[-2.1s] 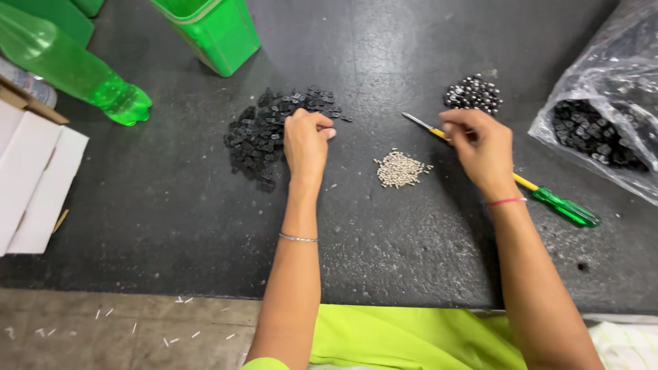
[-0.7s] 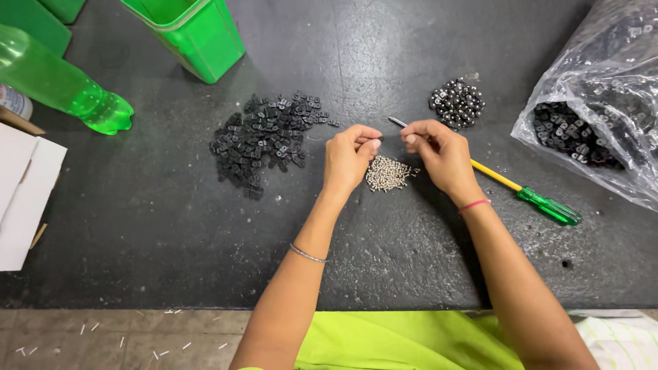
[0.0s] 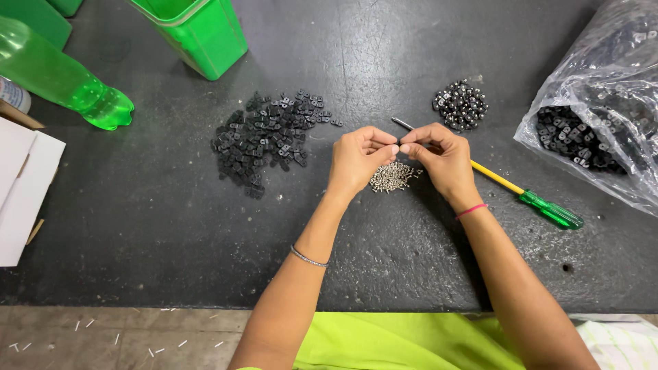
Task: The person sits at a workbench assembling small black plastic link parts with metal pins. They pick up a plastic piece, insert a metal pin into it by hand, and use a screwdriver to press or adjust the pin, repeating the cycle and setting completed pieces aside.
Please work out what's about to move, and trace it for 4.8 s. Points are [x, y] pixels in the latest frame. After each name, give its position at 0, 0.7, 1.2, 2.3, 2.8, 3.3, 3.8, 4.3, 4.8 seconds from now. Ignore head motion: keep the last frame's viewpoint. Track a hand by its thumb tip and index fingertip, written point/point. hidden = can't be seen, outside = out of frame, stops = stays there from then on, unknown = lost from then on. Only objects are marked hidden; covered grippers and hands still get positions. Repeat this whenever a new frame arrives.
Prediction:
small black plastic link: [399, 143] [398, 153] [422, 137] [440, 158] [437, 166] [465, 147] [469, 139] hidden hidden
small black plastic link: [336, 123] [336, 123] [336, 123] [336, 123] [336, 123] [336, 123] [336, 123] [340, 145] [375, 147]
left hand: [394, 148]/[393, 141] [392, 154]/[391, 151] [421, 142]/[416, 137] [436, 165]/[432, 159] [430, 169]/[429, 167] [414, 168]/[412, 152] [322, 146]/[322, 139] [347, 170]/[343, 161] [378, 170]/[378, 158]
right hand: [404, 147]/[407, 141] [402, 153]/[402, 148] [457, 176]/[453, 164] [451, 162]/[453, 157] [445, 169]/[442, 160] [475, 148]/[475, 142] [481, 158]/[472, 139] [450, 188]/[447, 177] [434, 213]/[429, 207]

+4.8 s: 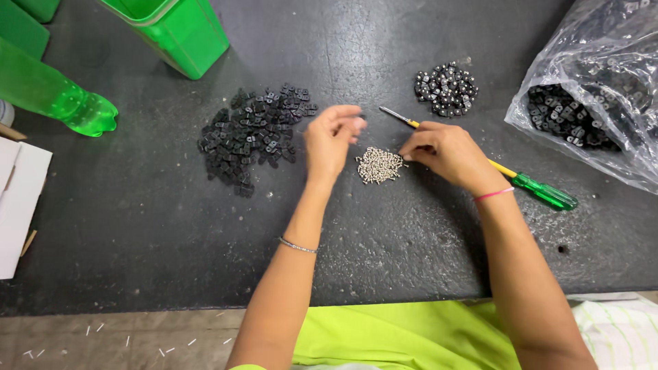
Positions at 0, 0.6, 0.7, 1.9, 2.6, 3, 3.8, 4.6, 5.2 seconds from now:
small black plastic link: [362, 116] [397, 128] [397, 128] [372, 108] [403, 132] [404, 133] [421, 124] hidden hidden
left hand: [357, 120]/[356, 110] [391, 132]/[389, 126] [391, 134]/[389, 127] [371, 116]/[369, 108] [399, 141]/[396, 134] [399, 143]/[397, 136] [345, 144]/[335, 121] [322, 120]/[310, 99] [349, 148]/[343, 139]
right hand: [410, 156]/[404, 151] [403, 131]/[408, 123] [403, 132]/[408, 124] [414, 167]/[414, 161] [410, 134]/[415, 129] [409, 136]/[416, 131] [420, 125]/[423, 123] [483, 91]/[491, 78] [413, 144]/[411, 134]

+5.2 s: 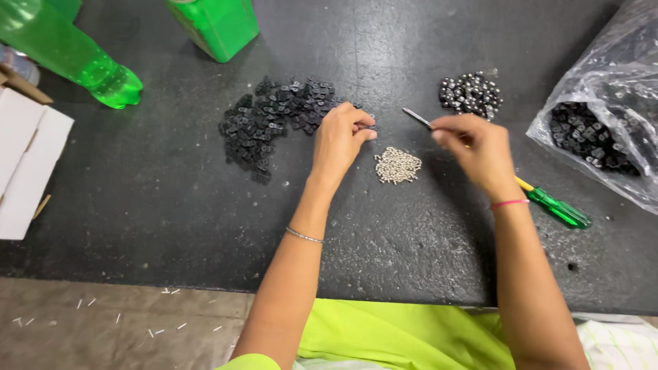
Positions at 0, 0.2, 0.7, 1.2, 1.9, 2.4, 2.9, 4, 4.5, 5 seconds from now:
small black plastic link: [372, 127] [374, 133] [390, 122] [393, 125] [411, 139] [413, 139] [416, 132] [399, 133] [407, 141] [412, 143]
left hand: [374, 133]/[369, 123] [374, 137]/[370, 128] [386, 125]/[385, 121] [388, 130]/[389, 122] [404, 144]/[402, 139] [408, 144]/[408, 138] [407, 139]/[409, 132] [397, 140]/[392, 133] [403, 147]/[399, 142] [407, 149]/[405, 143]
right hand: [438, 134]/[436, 125] [424, 161]/[419, 147] [418, 161]/[415, 152] [419, 158]/[418, 148] [419, 144]/[422, 137] [420, 142]/[419, 135] [422, 137]/[420, 130] [415, 143]/[418, 136] [414, 144]/[419, 138] [419, 144]/[417, 136]

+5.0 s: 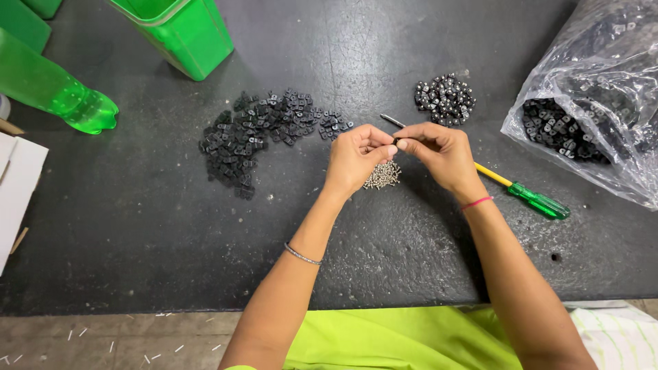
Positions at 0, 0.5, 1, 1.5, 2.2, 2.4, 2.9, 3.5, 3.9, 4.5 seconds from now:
small black plastic link: [396, 142] [396, 142] [474, 79] [482, 79] stops
small black plastic link: hidden hidden [348, 133] [349, 135] [376, 133] [379, 133] [375, 133] [375, 132] [386, 137] [390, 143]
left hand: [392, 148]/[389, 142] [395, 148]/[392, 143] [336, 123]/[336, 117] [350, 138]/[346, 132] [374, 133]/[370, 127] [375, 133]/[372, 126] [372, 133]/[370, 128] [371, 135]/[372, 124] [381, 140]/[380, 136] [384, 141]/[385, 137]
right hand: [403, 143]/[401, 135] [404, 142]/[401, 137] [473, 98]/[478, 84] [391, 142]/[385, 133] [395, 146]/[388, 137] [393, 146]/[387, 137] [395, 148]/[389, 139] [393, 146]/[390, 139] [391, 142]/[397, 137] [396, 145]/[397, 138]

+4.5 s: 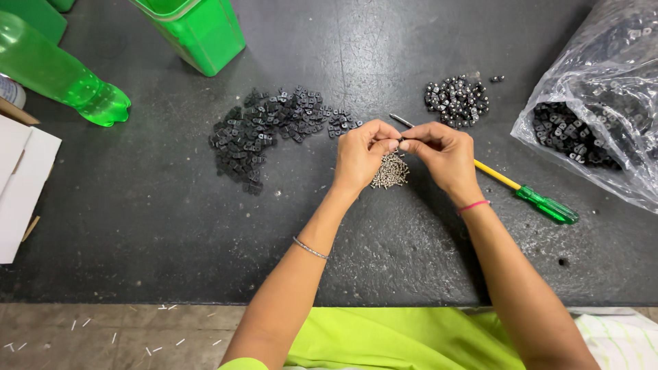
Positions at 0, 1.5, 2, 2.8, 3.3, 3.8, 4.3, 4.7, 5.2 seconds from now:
small black plastic link: [497, 79] [497, 79] [497, 79] [497, 79] [497, 79] [497, 79] [497, 79] [496, 81] [478, 94]
small black plastic link: [400, 141] [362, 116] [362, 119] [400, 135] [402, 140] [406, 143] [399, 124] [381, 110] [378, 114]
left hand: [394, 139]/[396, 135] [368, 122]/[372, 116] [368, 122]/[370, 120] [395, 139]/[392, 136] [397, 144]/[397, 141] [401, 148]/[400, 143] [397, 131]/[396, 118] [378, 115]/[380, 107] [373, 120]/[378, 111]
right hand: [406, 143]/[407, 136] [407, 153]/[407, 149] [409, 142]/[413, 137] [406, 137]/[415, 133] [408, 140]/[407, 135] [412, 141]/[412, 141] [428, 123]/[423, 119] [499, 80]/[494, 70] [483, 96]/[480, 89]

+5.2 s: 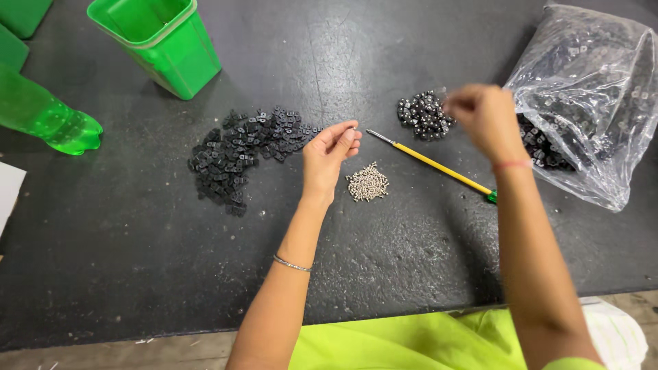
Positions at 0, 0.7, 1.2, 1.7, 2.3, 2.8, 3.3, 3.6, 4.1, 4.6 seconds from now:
yellow screwdriver with green handle: [456, 176] [437, 173] [438, 168] [449, 160] [454, 162] [452, 163] [450, 159] [451, 161] [452, 160] [456, 164]
small black plastic link: [355, 127] [330, 135] [333, 134] [347, 140] [353, 135] [352, 137] [352, 139] stops
left hand: [350, 133]/[355, 124] [326, 136]/[332, 129] [331, 135]/[336, 129] [346, 142]/[347, 134] [353, 139]/[353, 131] [354, 141]/[354, 133] stops
right hand: [450, 107]/[447, 100] [387, 156]/[391, 147] [389, 158]/[392, 148] [403, 154]/[404, 146] [407, 144]/[408, 146] [398, 157]/[409, 143] [402, 152]/[409, 146] [399, 155]/[412, 145] [401, 154]/[405, 145] [406, 149]/[405, 151]

